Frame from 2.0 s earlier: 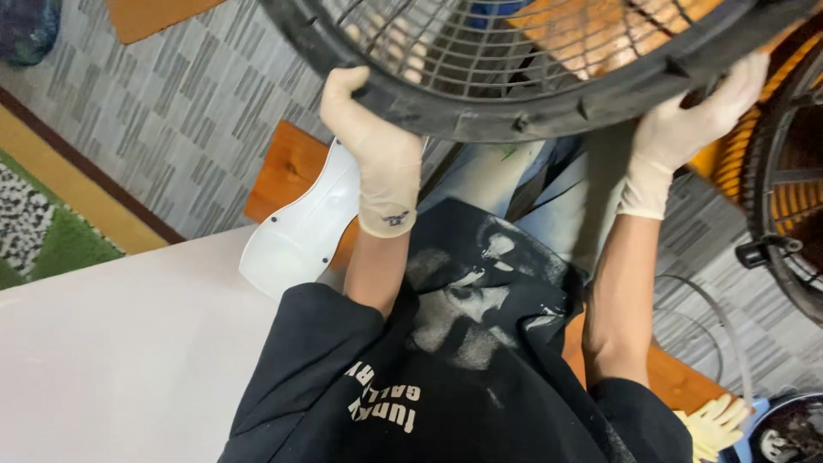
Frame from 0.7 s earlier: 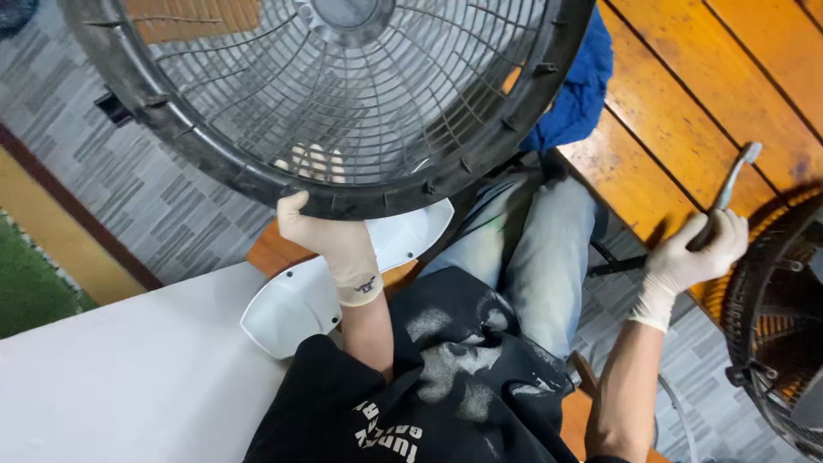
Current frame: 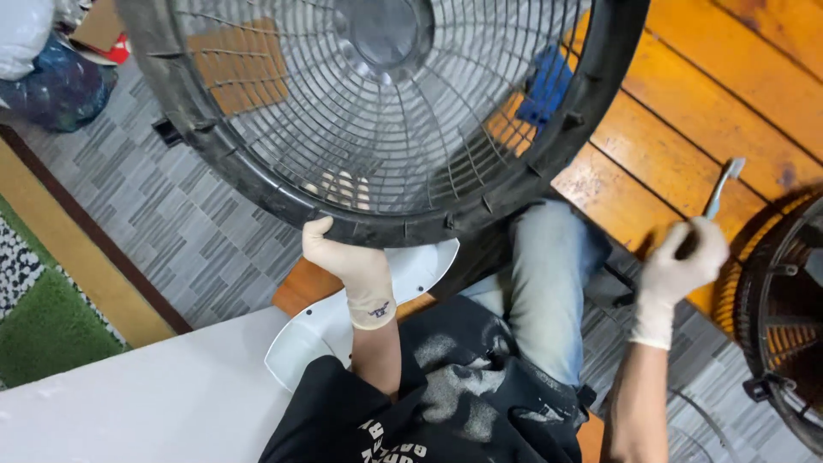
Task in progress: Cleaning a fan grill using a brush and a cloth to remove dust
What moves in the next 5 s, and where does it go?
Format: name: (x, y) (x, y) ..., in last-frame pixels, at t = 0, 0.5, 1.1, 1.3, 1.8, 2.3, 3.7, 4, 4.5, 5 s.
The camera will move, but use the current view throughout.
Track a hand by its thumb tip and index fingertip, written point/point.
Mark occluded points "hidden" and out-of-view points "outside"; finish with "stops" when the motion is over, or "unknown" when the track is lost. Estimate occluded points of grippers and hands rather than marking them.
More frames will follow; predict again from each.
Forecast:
black round fan grill: (383, 39) (401, 41) (485, 40) (485, 39) (566, 56) (655, 123) (631, 130) (629, 123) (631, 122) (641, 116)
blue cloth: (548, 87) (548, 87) (548, 87) (552, 113) outside (635, 162) (653, 129) (658, 117) (670, 96) (656, 81)
gray toothbrush: (719, 195) (774, 225) stops
left hand: (330, 215)/(316, 183) (327, 219)/(319, 193) (388, 226)/(376, 207) (385, 237)/(372, 218) (445, 194)/(438, 185) (510, 176)/(498, 148) (499, 164)/(477, 127) (484, 182)/(467, 138) (493, 172)/(470, 131) (483, 167)/(469, 115)
right hand: (682, 224)/(685, 218) (568, 153)/(582, 122) (601, 149)/(615, 139) (631, 132)/(639, 129) outside (636, 139)/(658, 91) (595, 151)/(597, 144) (568, 139)/(586, 116) (596, 131)/(612, 104) (601, 123)/(610, 101)

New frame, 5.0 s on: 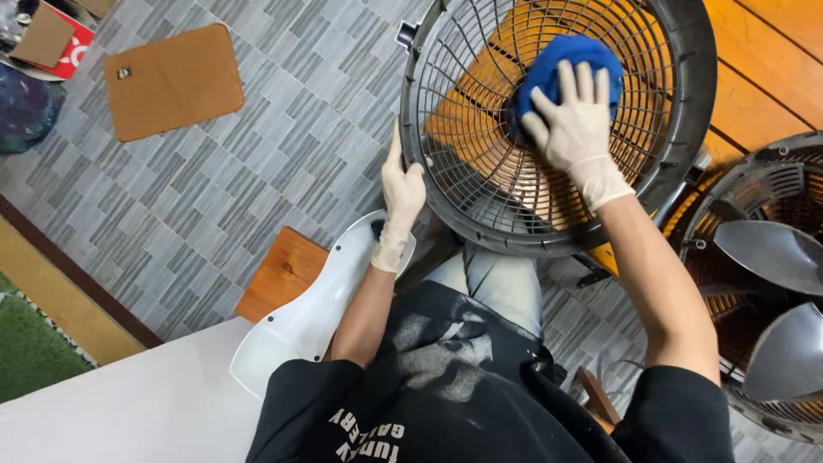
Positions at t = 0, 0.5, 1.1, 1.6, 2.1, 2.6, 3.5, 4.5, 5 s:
black round fan grill: (553, 111) (544, 108) (539, 102) (540, 103) (542, 96) (546, 105) stops
blue cloth: (572, 75) (564, 90) (560, 78) (561, 63) (565, 78) (577, 68) (568, 93) (530, 176) (527, 137)
left hand: (416, 168)/(396, 120) (416, 170)/(390, 123) (411, 177)/(383, 134) (414, 182)/(384, 145) (413, 179)/(386, 138) (415, 169)/(389, 127) (414, 168)/(393, 126) (432, 174)/(424, 147) (431, 170)/(427, 150)
right hand: (521, 119)/(529, 97) (500, 138)/(507, 117) (496, 120)/(503, 96) (499, 107)/(507, 84) (492, 107)/(498, 101) (522, 106)/(545, 92) (504, 145)/(511, 129) (463, 204)/(451, 165) (487, 163)/(481, 133)

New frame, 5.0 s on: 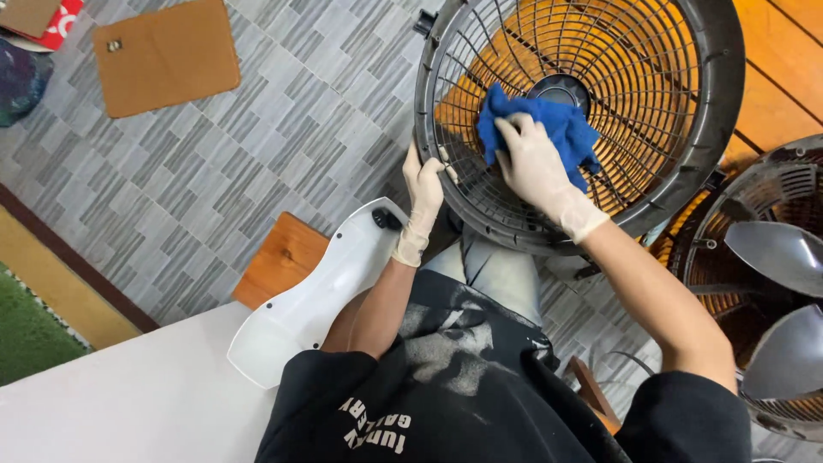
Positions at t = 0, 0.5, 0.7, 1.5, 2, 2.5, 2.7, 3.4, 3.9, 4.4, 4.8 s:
blue cloth: (543, 131) (543, 106) (542, 123) (515, 214) (499, 28) (519, 164) (482, 117) (529, 182) (459, 91) (551, 201) (478, 99)
left hand: (443, 162)/(440, 141) (443, 162)/(432, 125) (443, 162)/(427, 121) (440, 169)/(427, 131) (437, 173)/(432, 141) (444, 171)/(420, 128) (445, 168)/(420, 119) (445, 166)/(417, 122) stops
right hand: (500, 156)/(496, 126) (505, 147)/(510, 103) (536, 167)/(531, 140) (528, 223)/(511, 217) (483, 83)/(484, 50) (500, 210)/(501, 196) (472, 112)/(472, 100) (516, 232)/(520, 216) (427, 72)/(434, 59) (540, 223)/(540, 208) (472, 124)/(476, 85)

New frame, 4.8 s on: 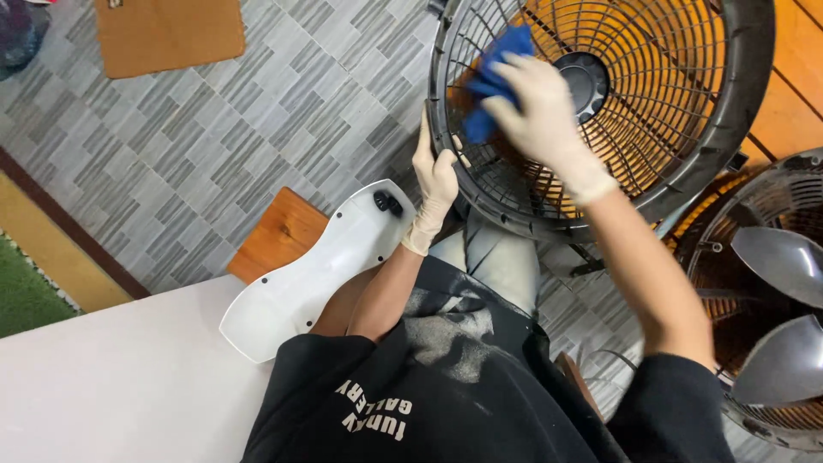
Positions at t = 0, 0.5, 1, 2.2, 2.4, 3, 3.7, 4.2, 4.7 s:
black round fan grill: (589, 87) (579, 87) (574, 85) (578, 115) (573, 112) (577, 107) (581, 95) (575, 91) (587, 92)
blue cloth: (496, 80) (507, 168) outside (458, 98) (467, 156) (449, 135) (470, 137) (473, 139) outside
left hand: (451, 155)/(426, 104) (448, 150)/(421, 105) (444, 171)/(411, 129) (422, 117)/(426, 99) (423, 121)/(420, 105) (425, 111)/(417, 95) (429, 122)/(417, 100) (419, 133)/(414, 114) (424, 139)/(419, 112)
right hand: (488, 106)/(496, 65) (509, 176)/(499, 150) (504, 5)/outside (443, 113)/(448, 105) (451, 172)/(448, 159) (455, 135)/(460, 131) (479, 137)/(486, 129) (464, 161)/(462, 151) outside

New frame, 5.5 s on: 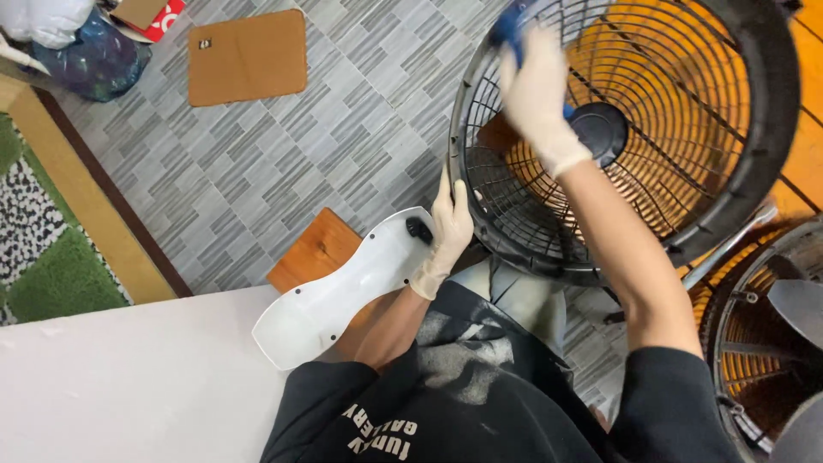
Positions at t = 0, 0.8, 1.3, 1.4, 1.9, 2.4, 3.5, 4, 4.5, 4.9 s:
black round fan grill: (612, 129) (556, 131) (569, 134) (571, 127) (573, 134) (569, 141) (583, 143) (590, 137) (569, 137) (566, 142)
blue cloth: (517, 32) (569, 229) (517, 91) (489, 80) (528, 162) (550, 217) (554, 182) (526, 183) (655, 152) (610, 165)
left hand: (461, 182)/(449, 159) (420, 147)/(412, 138) (413, 141)/(406, 120) (411, 144)/(403, 123) (425, 163)/(414, 144) (424, 170)/(414, 153) (434, 184)/(425, 168) (444, 177)/(433, 159) (443, 192)/(442, 177) (441, 159)/(421, 157)
right hand: (501, 68)/(509, 49) (564, 270)/(557, 259) (525, 71)/(521, 46) (501, 100)/(494, 85) (530, 162)/(525, 140) (554, 214)/(558, 200) (547, 187)/(535, 168) (500, 204)/(479, 183) (699, 160)/(707, 110) (597, 170)/(640, 138)

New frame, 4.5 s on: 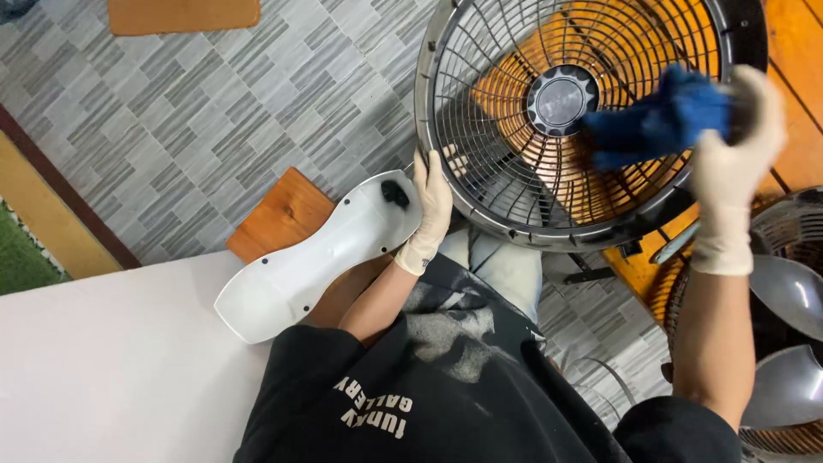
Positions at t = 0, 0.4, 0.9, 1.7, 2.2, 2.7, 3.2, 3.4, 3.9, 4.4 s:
black round fan grill: (574, 99) (568, 104) (584, 97) (586, 107) (586, 102) (591, 105) (600, 105) (590, 100) (605, 99) (604, 100)
blue cloth: (662, 121) (608, 132) (547, 134) (576, 169) (499, 147) (503, 120) (504, 59) (475, 141) (491, 36) (533, 180)
left hand: (430, 154)/(428, 137) (434, 117)/(407, 113) (441, 82)/(416, 65) (436, 102)/(433, 88) (434, 114)/(424, 101) (441, 124)/(432, 106) (444, 137)/(437, 114) (436, 130)/(426, 115) (448, 139)/(434, 116) (447, 129)/(434, 107)
right hand: (705, 132)/(724, 78) (596, 136)/(641, 103) (520, 181)/(499, 154) (570, 184)/(566, 167) (488, 199)/(479, 185) (497, 158)/(490, 131) (486, 92)/(484, 56) (477, 181)/(468, 164) (479, 65)/(480, 44) (526, 177)/(519, 159)

